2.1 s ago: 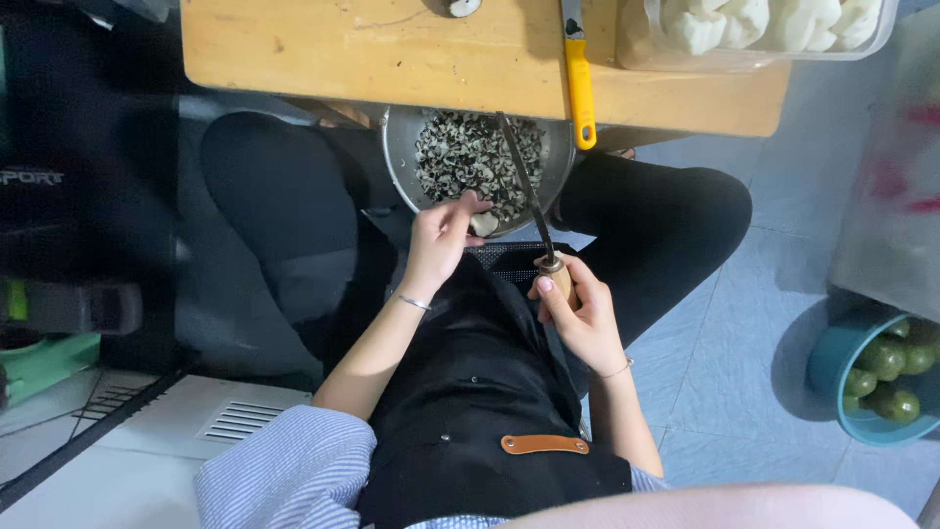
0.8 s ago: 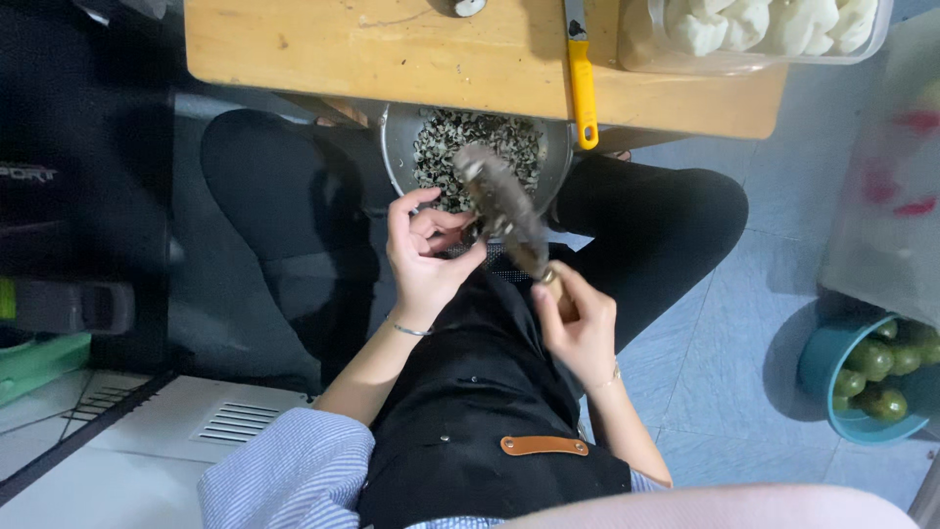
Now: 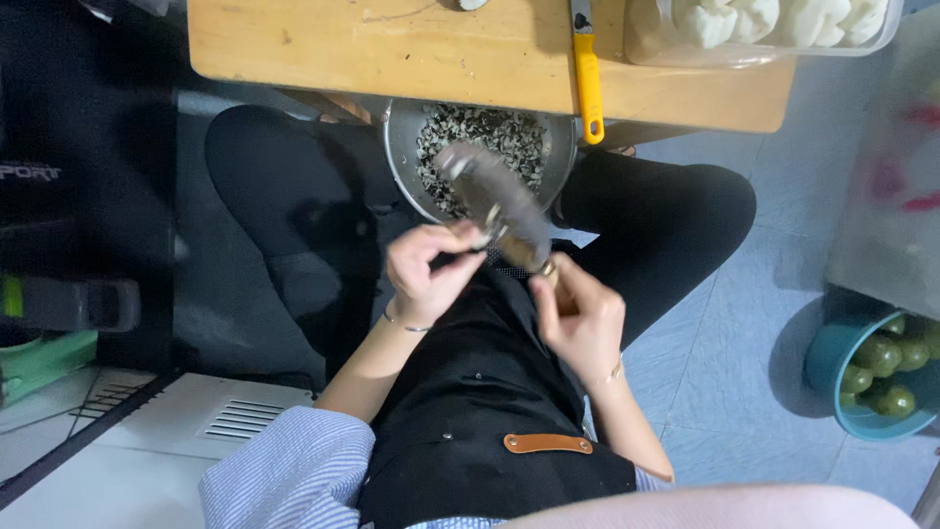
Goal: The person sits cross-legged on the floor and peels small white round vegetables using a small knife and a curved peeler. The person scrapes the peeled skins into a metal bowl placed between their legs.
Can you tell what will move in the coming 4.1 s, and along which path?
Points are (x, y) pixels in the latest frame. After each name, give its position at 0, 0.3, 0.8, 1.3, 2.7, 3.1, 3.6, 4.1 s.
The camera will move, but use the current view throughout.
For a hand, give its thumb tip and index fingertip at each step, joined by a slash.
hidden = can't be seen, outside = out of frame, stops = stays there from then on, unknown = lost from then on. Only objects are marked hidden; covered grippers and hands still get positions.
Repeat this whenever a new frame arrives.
curved metal peeler with wooden handle: (504, 216) (502, 231) (516, 223) (517, 215) (533, 214) (485, 241) (505, 231) (521, 201)
small white water chestnut: (474, 240) (458, 240) (474, 234) (474, 232) (463, 230) (467, 237) (473, 246) (488, 269)
left hand: (493, 247)/(476, 242) (479, 237)/(428, 216) (490, 244)/(457, 224) (484, 241)/(464, 220) (472, 237)/(455, 213) (471, 235)/(456, 227) (477, 249)/(462, 238) (485, 268)/(480, 268)
right hand: (535, 282)/(547, 258) (540, 299)/(545, 276) (546, 295)/(543, 276) (542, 287)/(541, 270) (562, 295)/(562, 274) (530, 304)/(541, 276) (547, 303)/(551, 278) (559, 279)/(565, 257)

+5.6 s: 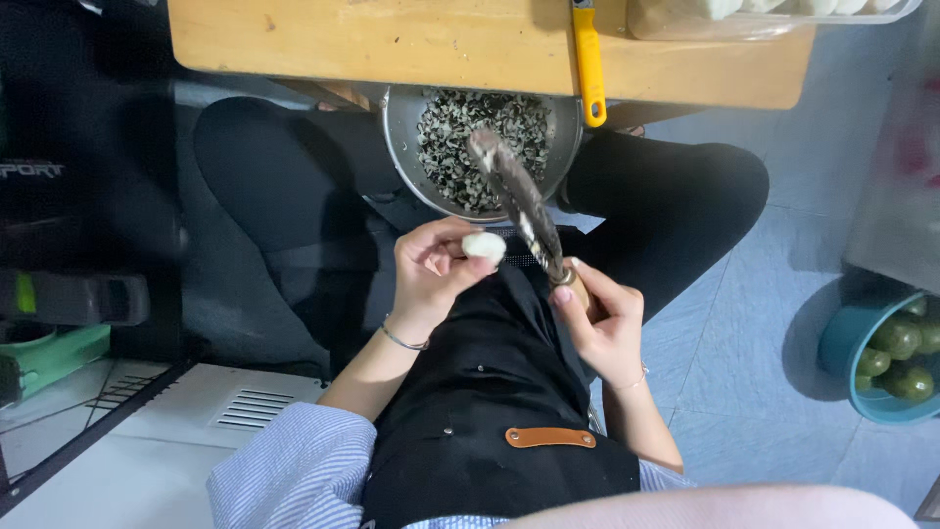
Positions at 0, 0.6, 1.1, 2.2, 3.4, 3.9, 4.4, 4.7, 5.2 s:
curved metal peeler with wooden handle: (524, 210) (510, 240) (509, 256) (518, 197) (504, 251) (507, 264) (484, 217) (491, 223) (504, 199)
small white water chestnut: (483, 248) hidden hidden (493, 270) (498, 291) (488, 281) (478, 272) (456, 250) (485, 271)
left hand: (491, 262)/(479, 233) (491, 272)/(481, 241) (480, 259)/(468, 228) (500, 276)/(494, 284) (500, 284)/(494, 297) (483, 262)/(464, 244) (492, 273)/(470, 263) (468, 249)/(452, 250) (490, 284)/(480, 290)
right hand: (559, 289)/(560, 268) (553, 298)/(566, 273) (552, 312)/(561, 286) (555, 279)/(561, 253) (553, 314)/(555, 283) (553, 320)/(564, 289) (531, 292)/(541, 263) (543, 293)/(542, 264) (551, 280)/(558, 253)

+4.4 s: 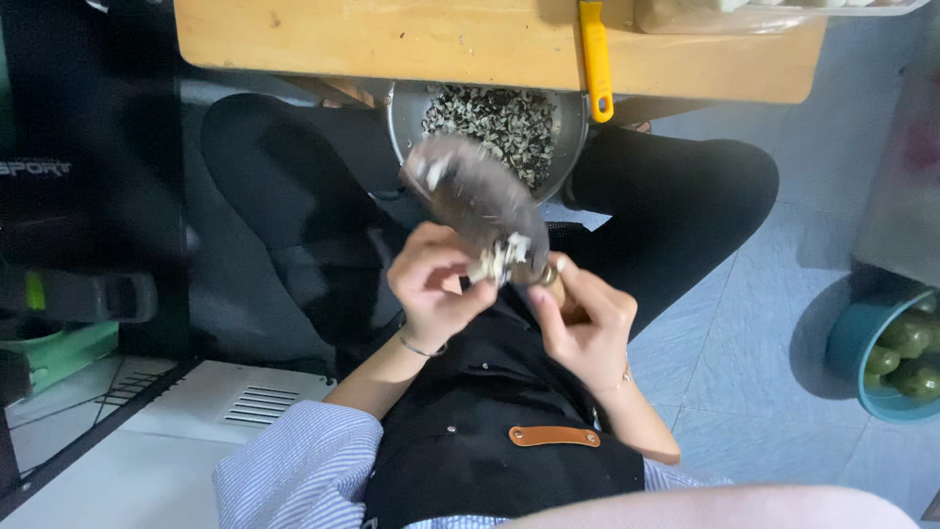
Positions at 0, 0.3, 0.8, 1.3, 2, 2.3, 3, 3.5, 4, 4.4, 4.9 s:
curved metal peeler with wooden handle: (489, 215) (496, 220) (509, 197) (480, 247) (477, 267) (471, 232) (493, 287) (503, 282) (522, 220) (522, 246) (507, 205)
small white water chestnut: (483, 270) (461, 248) (490, 269) (487, 278) (482, 290) (481, 294) hidden hidden (509, 295) (465, 268) (503, 297)
left hand: (497, 271)/(475, 261) (473, 247)/(458, 248) (495, 282)/(485, 288) (472, 271)/(467, 284) (467, 272)/(437, 276) (482, 311)/(461, 302) (452, 306)/(450, 301) (453, 282)/(458, 294) (505, 305)/(504, 318) (480, 279)/(460, 260) (517, 311)/(499, 291)
right hand: (536, 290)/(546, 261) (548, 291)/(548, 262) (557, 278)/(563, 251) (543, 301)/(550, 270) (538, 320)/(542, 287) (532, 295)/(534, 264) (557, 330)/(564, 298) (564, 327)/(569, 296) (578, 290)/(588, 263) (570, 312)/(576, 282) (559, 289)/(566, 261)

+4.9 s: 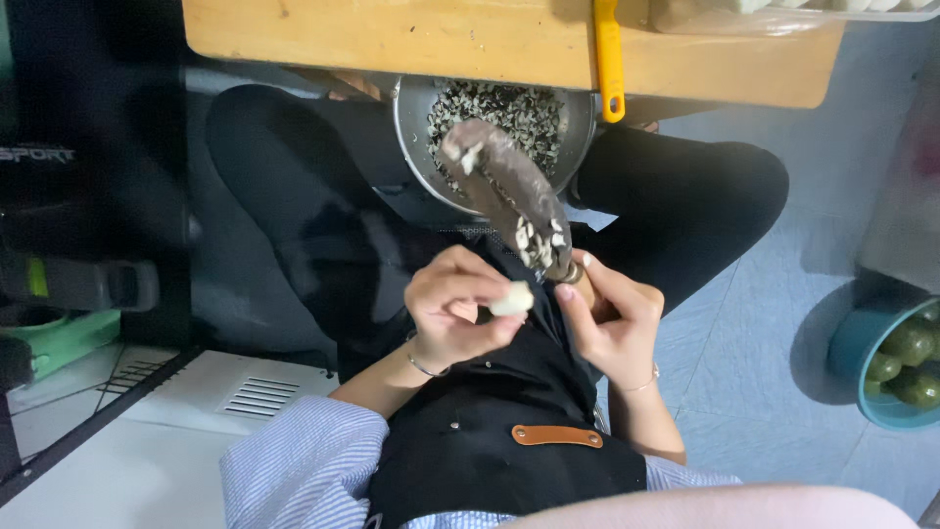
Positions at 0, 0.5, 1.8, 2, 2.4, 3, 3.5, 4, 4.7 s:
curved metal peeler with wooden handle: (515, 206) (496, 273) (532, 214) (508, 279) (513, 198) (515, 255) (531, 184) (555, 178) (565, 174)
small white water chestnut: (510, 300) hidden (483, 295) (467, 302) (505, 307) (484, 263) (498, 273) (495, 228) (493, 193)
left hand: (524, 314)/(507, 293) (483, 284)/(468, 277) (483, 291)/(477, 310) (473, 287)/(467, 308) (506, 312)/(499, 313) (482, 276)/(477, 239) (519, 294)/(509, 230) (488, 234)/(528, 159) (485, 206)/(506, 127)
right hand: (566, 292)/(573, 264) (555, 327)/(564, 298) (577, 301)/(581, 273) (561, 334)/(568, 297) (562, 284)/(573, 254) (567, 319)/(567, 290) (564, 268)/(598, 242) (569, 241)/(591, 217) (583, 227)/(598, 207)

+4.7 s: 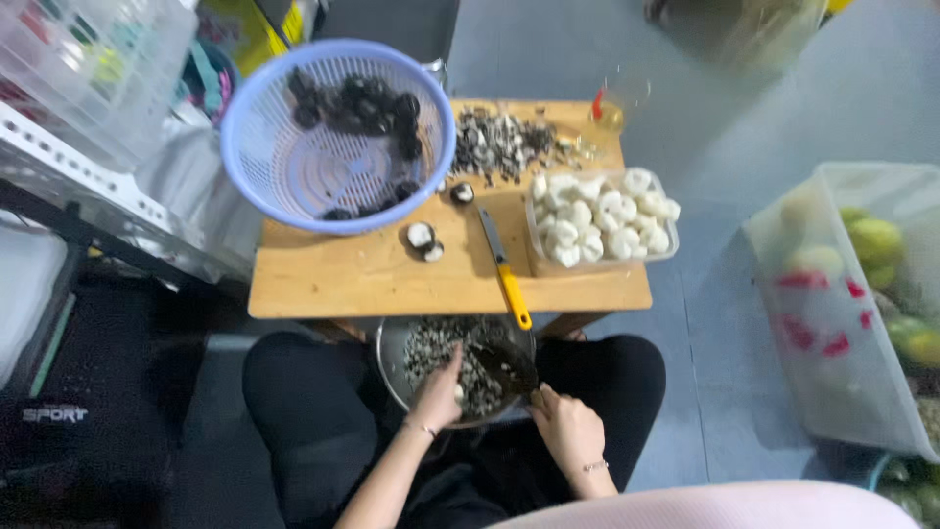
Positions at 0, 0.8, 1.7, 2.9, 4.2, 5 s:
curved metal peeler with wooden handle: (508, 369) (506, 374) (499, 364) (478, 370) stops
left hand: (452, 405)/(460, 341) (467, 417)/(500, 372) (462, 412)/(483, 364) (466, 404)/(473, 373) (457, 406)/(473, 374) (444, 406)/(442, 370)
right hand: (531, 409)/(540, 391) (520, 409)/(535, 405) (517, 393)/(519, 393) (495, 404)/(503, 390) stops

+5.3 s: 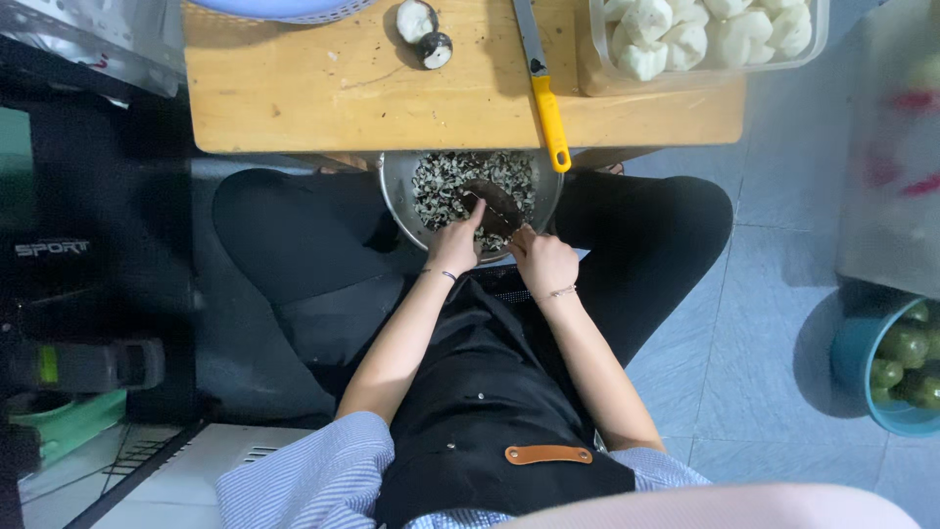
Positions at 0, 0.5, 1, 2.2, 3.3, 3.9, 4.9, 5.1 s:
curved metal peeler with wooden handle: (498, 210) (497, 202) (505, 197) (509, 354) (539, 338) (506, 309) (502, 311) (521, 258)
small white water chestnut: hidden (480, 223) (445, 230) hidden (464, 328) hidden hidden (475, 328)
left hand: (468, 254)/(480, 201) (488, 235)/(437, 180) (440, 246)/(464, 180) (470, 336)/(468, 325) (478, 360)/(462, 308) (504, 373)/(492, 318) (489, 375)/(473, 338) (479, 352)/(458, 319)
right hand: (512, 250)/(523, 232) (514, 237)/(521, 238) (531, 229)/(523, 254) (569, 376)/(581, 343) (586, 371)/(601, 341) (559, 347)/(573, 321) (555, 346)/(568, 321) (568, 323)/(578, 301)

